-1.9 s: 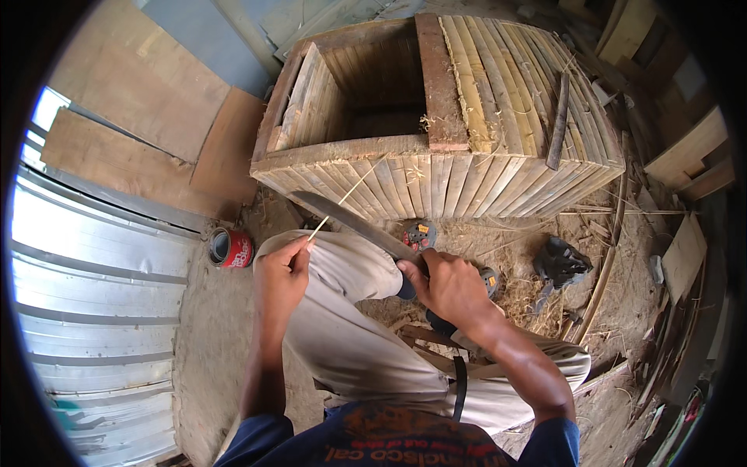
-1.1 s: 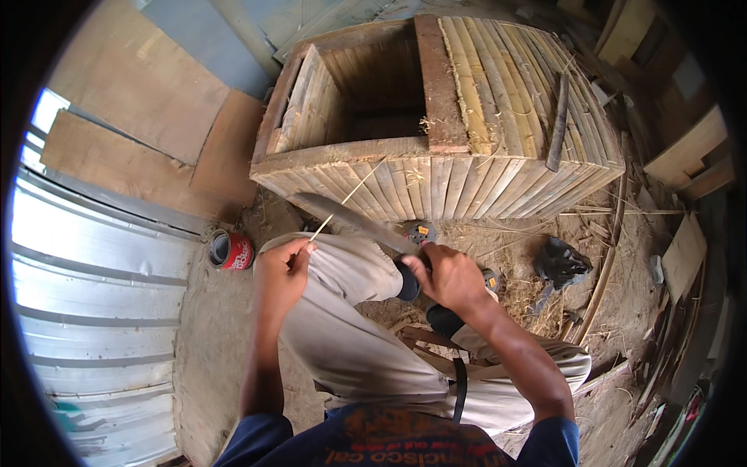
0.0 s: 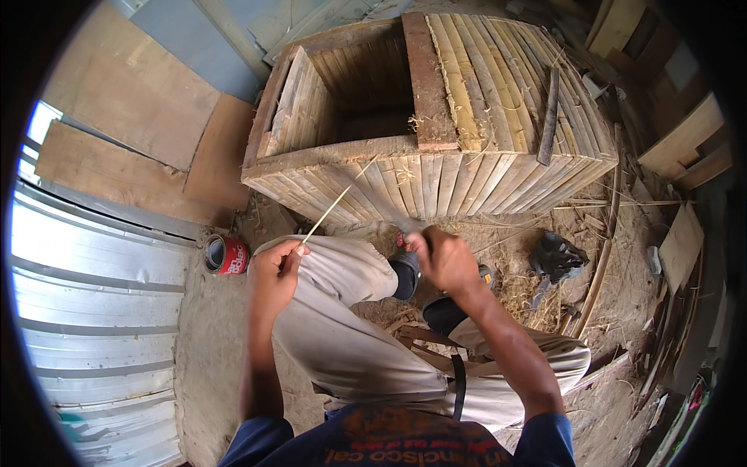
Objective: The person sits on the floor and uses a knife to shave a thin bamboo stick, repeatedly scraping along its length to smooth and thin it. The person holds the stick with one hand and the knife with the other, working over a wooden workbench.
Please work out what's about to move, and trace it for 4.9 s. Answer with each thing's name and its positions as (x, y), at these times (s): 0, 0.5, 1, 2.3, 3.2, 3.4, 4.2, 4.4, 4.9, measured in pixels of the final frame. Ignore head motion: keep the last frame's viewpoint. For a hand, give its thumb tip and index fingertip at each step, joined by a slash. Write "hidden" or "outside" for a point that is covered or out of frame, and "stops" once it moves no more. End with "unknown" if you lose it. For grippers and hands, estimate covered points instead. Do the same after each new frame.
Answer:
thin bamboo stick: (337, 201) (337, 201) (336, 202) (332, 203) (386, 201) (362, 203) (404, 208) (412, 208) (412, 213)
large knife with wooden handle: (393, 214) (394, 210) (396, 213) (406, 195) (475, 228) (461, 250) (483, 269) (490, 271) (488, 273)
left hand: (299, 249)/(303, 250) (301, 248)/(302, 253) (298, 250)/(301, 257) (297, 250)/(301, 262) (358, 270)/(366, 267) (375, 266)/(387, 254) (436, 254)/(441, 247) (444, 257)/(446, 250) (440, 249)/(448, 248)
right hand: (408, 239)/(427, 238) (407, 243)/(427, 245) (412, 237)/(431, 244) (419, 238)/(441, 244) (444, 251)/(438, 244) (437, 275)/(427, 269) (456, 286)/(446, 292) (461, 287)/(452, 295) (461, 289)/(451, 298)

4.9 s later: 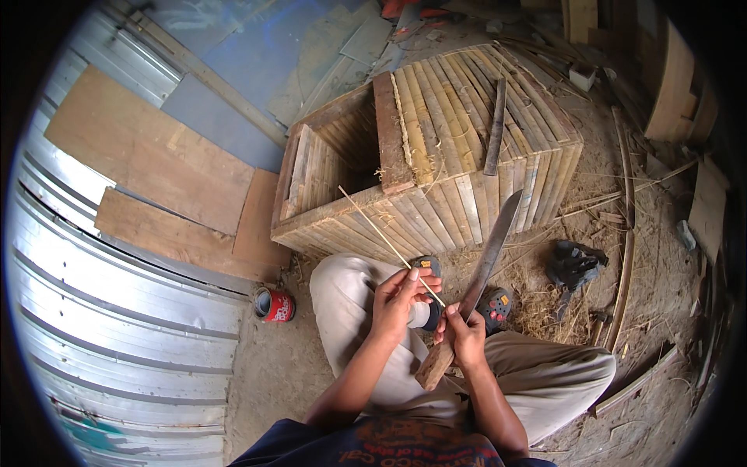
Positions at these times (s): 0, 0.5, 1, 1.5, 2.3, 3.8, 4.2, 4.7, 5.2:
thin bamboo stick: (392, 246) (386, 251) (366, 197) (379, 202) (365, 242) (380, 191) (351, 272) (382, 183) (356, 243)
large knife with wooden handle: (476, 288) (471, 290) (393, 227) (384, 201) (377, 202) stops
left hand: (414, 271)/(429, 271) (395, 266)/(416, 265) (365, 229)/(375, 239) (373, 229)/(380, 242) (358, 269)/(365, 284) (375, 225)/(379, 234) (344, 308)/(350, 313) (378, 217)/(383, 228) (351, 274)/(359, 282)
right hand: (450, 306)/(444, 316) (445, 309)/(439, 319) (408, 249)/(430, 258) (397, 219)/(426, 222) (396, 220)/(426, 224) (398, 216)/(424, 212) (397, 216)/(427, 221) (398, 218)/(424, 212) (396, 216)/(427, 222)

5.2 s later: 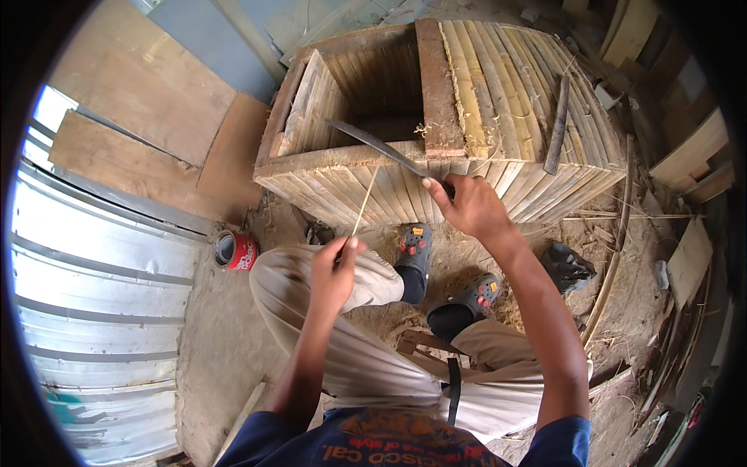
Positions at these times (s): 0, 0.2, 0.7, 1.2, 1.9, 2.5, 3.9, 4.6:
thin bamboo stick: (365, 202) (409, 150) (412, 144) (409, 152) (395, 172) (375, 243) (349, 212) (384, 241)
large knife with wooden handle: (402, 160) (405, 162) (398, 161) (400, 160) (400, 156) (398, 158) (426, 209) (474, 264)
left hand: (354, 240)/(361, 250) (393, 189)/(397, 203) (401, 181)/(406, 193) (399, 191)/(401, 202) (383, 210)/(390, 225) (367, 272)/(373, 286) (363, 230)/(363, 226) (388, 242)/(392, 236)
right hand: (427, 183)/(456, 196) (427, 182)/(455, 194) (419, 178)/(450, 184) (419, 177)/(453, 184) (431, 182)/(434, 165) (418, 181)/(449, 185) (420, 225)/(429, 248) (453, 280)/(447, 290)

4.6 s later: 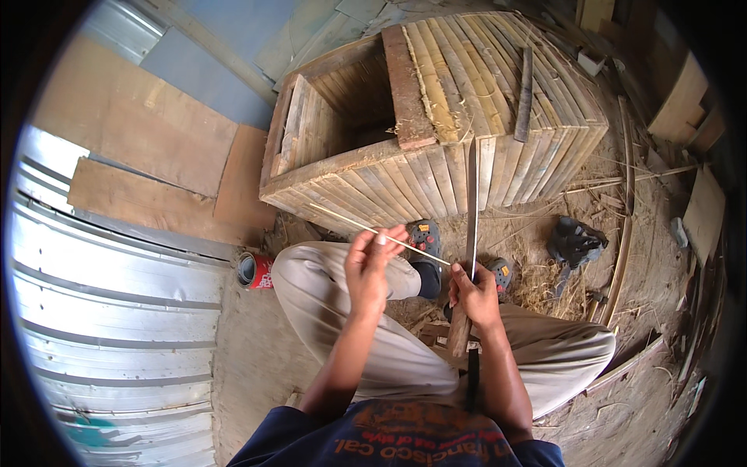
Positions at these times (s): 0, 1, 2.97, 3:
thin bamboo stick: (379, 236) (455, 242) (402, 122) (403, 121)
large knife with wooden handle: (472, 246) (547, 252) (386, 158) (386, 159)
left hand: (380, 234)/(385, 229) (369, 201)/(370, 191) (399, 167)/(411, 171) (399, 170)/(411, 173)
right hand: (453, 264)/(450, 275) (518, 269)/(514, 271) (411, 178)/(445, 180) (411, 178)/(445, 179)

